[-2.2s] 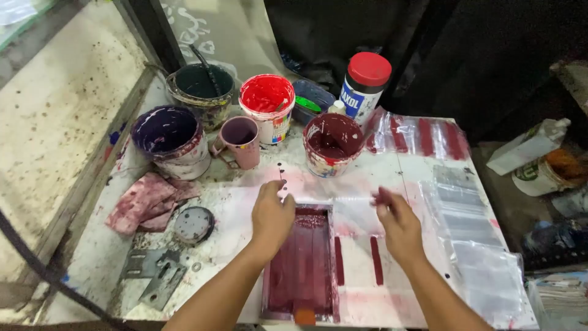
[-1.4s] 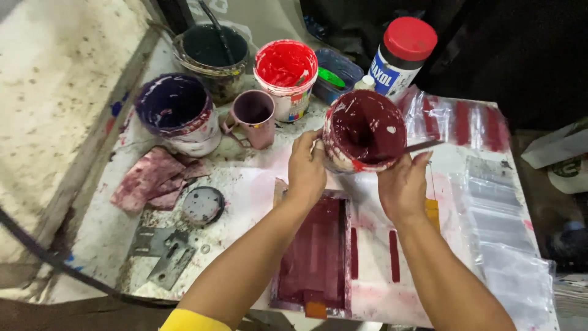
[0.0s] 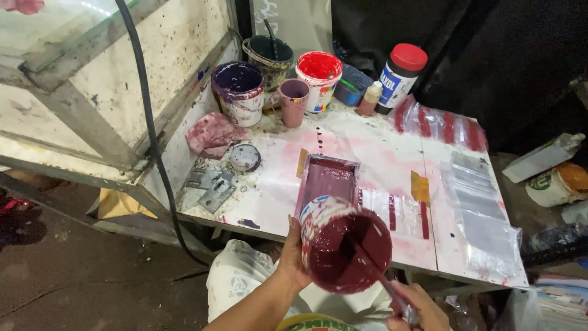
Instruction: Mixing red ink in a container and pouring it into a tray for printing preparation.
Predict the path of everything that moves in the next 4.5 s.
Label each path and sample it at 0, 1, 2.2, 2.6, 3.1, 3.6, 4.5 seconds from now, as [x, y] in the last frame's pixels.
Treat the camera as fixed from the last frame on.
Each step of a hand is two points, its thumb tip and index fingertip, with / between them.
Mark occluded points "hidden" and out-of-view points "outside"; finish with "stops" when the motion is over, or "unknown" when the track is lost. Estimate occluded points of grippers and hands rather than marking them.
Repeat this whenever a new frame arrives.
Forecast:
paint-stained white tub of maroon ink: [344, 246] [342, 245] [337, 239] [336, 215] [340, 193] [341, 199] [358, 212]
ink-coated stirring stick: [381, 280] [363, 288] [365, 269] [376, 237] [366, 217] [367, 227] [388, 245]
left hand: [294, 219]/[331, 218] [298, 217]/[320, 215] [291, 209]/[315, 215] [294, 185]/[316, 192] [303, 166]/[320, 173] [304, 172]/[324, 177] [322, 183]/[339, 187]
right hand: [387, 319]/[392, 282] [379, 307]/[373, 293] [373, 281]/[363, 267] [376, 249]/[376, 237] [373, 231]/[367, 220] [363, 235]/[360, 227] [382, 253]/[379, 244]

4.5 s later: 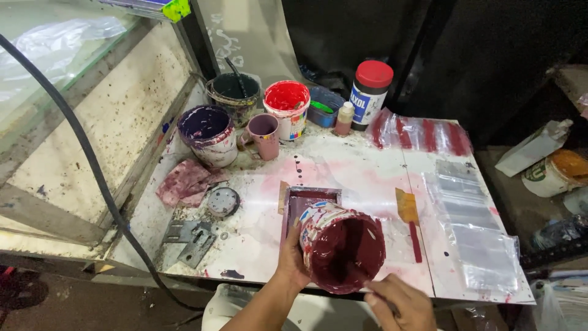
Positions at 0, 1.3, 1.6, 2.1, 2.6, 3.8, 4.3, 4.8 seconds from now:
ink-coated stirring stick: [373, 287] [368, 279] [367, 279] [360, 286] [358, 286] [349, 282] [367, 264] [370, 274]
left hand: [301, 222]/[322, 219] [293, 221]/[314, 218] [288, 220]/[315, 215] [291, 221]/[313, 217] stops
right hand: [368, 297]/[365, 285] [373, 294]/[368, 277] [368, 294]/[366, 280] [362, 298]/[356, 288] [359, 294]/[352, 285] [347, 297]/[340, 279] [369, 278]/[366, 261] [373, 285]/[367, 269]

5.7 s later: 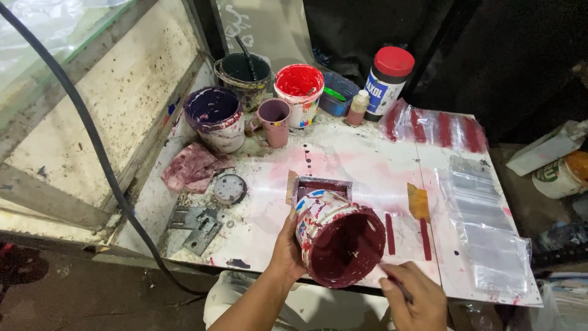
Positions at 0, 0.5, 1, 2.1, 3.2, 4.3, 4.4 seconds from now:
ink-coated stirring stick: [383, 270] [383, 272] [373, 271] [375, 278] [373, 280] [380, 272] [373, 279]
right hand: [384, 279]/[379, 265] [388, 287]/[384, 273] [381, 291]/[380, 271] [385, 297]/[382, 278] [378, 290]/[373, 279] [379, 282]/[378, 268] [378, 292]/[373, 278]

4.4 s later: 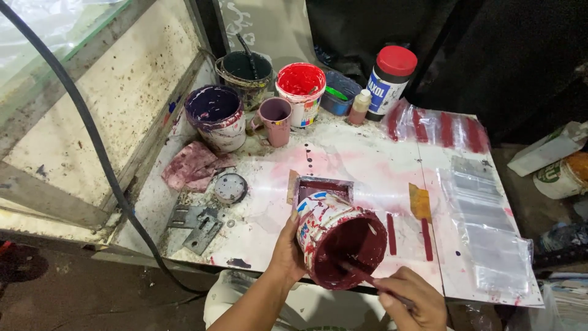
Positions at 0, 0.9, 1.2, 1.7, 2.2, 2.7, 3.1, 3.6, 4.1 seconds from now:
ink-coated stirring stick: [374, 281] [376, 278] [379, 277] [378, 280] [384, 274] [386, 267] [380, 275] [387, 265] [383, 276]
right hand: [379, 294]/[374, 280] [391, 294]/[383, 277] [391, 292]/[384, 277] [382, 289]/[373, 281] [386, 282]/[382, 270] [394, 285]/[390, 266] [381, 285]/[376, 276] [387, 279]/[386, 263] [393, 288]/[386, 276]

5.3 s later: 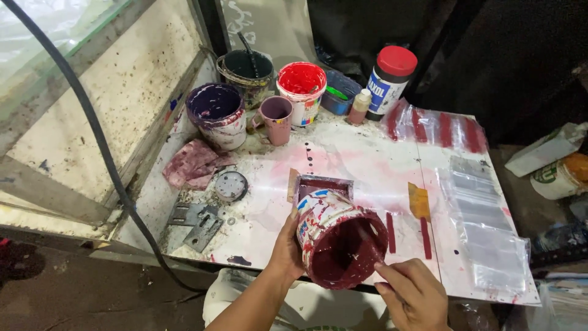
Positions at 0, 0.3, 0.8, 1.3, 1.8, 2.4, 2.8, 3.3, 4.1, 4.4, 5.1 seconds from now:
ink-coated stirring stick: [380, 265] [378, 264] [348, 275] [365, 273] [353, 271] [360, 275] [363, 275] [367, 262] [374, 259] [375, 258] [382, 259]
right hand: [379, 283]/[378, 265] [378, 281]/[378, 264] [350, 292]/[343, 276] [362, 282]/[362, 275] [350, 288]/[347, 267] [365, 286]/[358, 269] [360, 284]/[356, 267] [365, 279]/[362, 256] [372, 275]/[370, 253] [376, 274]/[372, 253] [385, 273]/[381, 255]

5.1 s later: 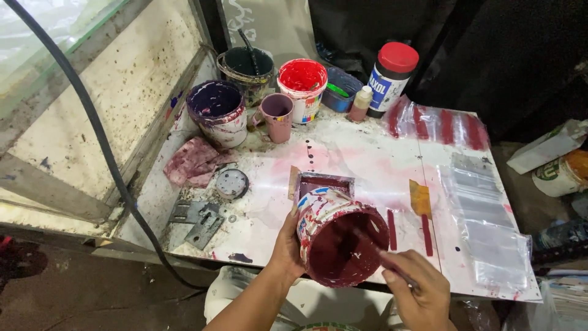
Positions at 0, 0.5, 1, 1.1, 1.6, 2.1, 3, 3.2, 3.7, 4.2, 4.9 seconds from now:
paint-stained white tub of maroon ink: [343, 236] [342, 237] [341, 237] [341, 237] [341, 238] [341, 236] [341, 235] [341, 236] [342, 236] [338, 229] [331, 225]
ink-coated stirring stick: [383, 257] [382, 261] [373, 270] [383, 262] [366, 275] [384, 264] [383, 261] [372, 275] [378, 270] [383, 257] [388, 264]
left hand: [298, 208]/[321, 207] [298, 209]/[318, 207] [296, 209]/[317, 206] [297, 209]/[319, 208] [297, 209]/[319, 206] [296, 207]/[317, 207] [295, 207]/[313, 205] [297, 207]/[317, 204] [297, 206]/[318, 205] [295, 199]/[315, 201] [288, 199]/[305, 196]
right hand: [386, 271]/[382, 254] [384, 275]/[382, 255] [378, 281]/[371, 268] [386, 279]/[384, 257] [364, 287]/[360, 273] [386, 282]/[385, 262] [386, 278]/[386, 259] [377, 285]/[369, 274] [375, 280]/[370, 268] [385, 270]/[384, 256] [411, 296]/[403, 279]

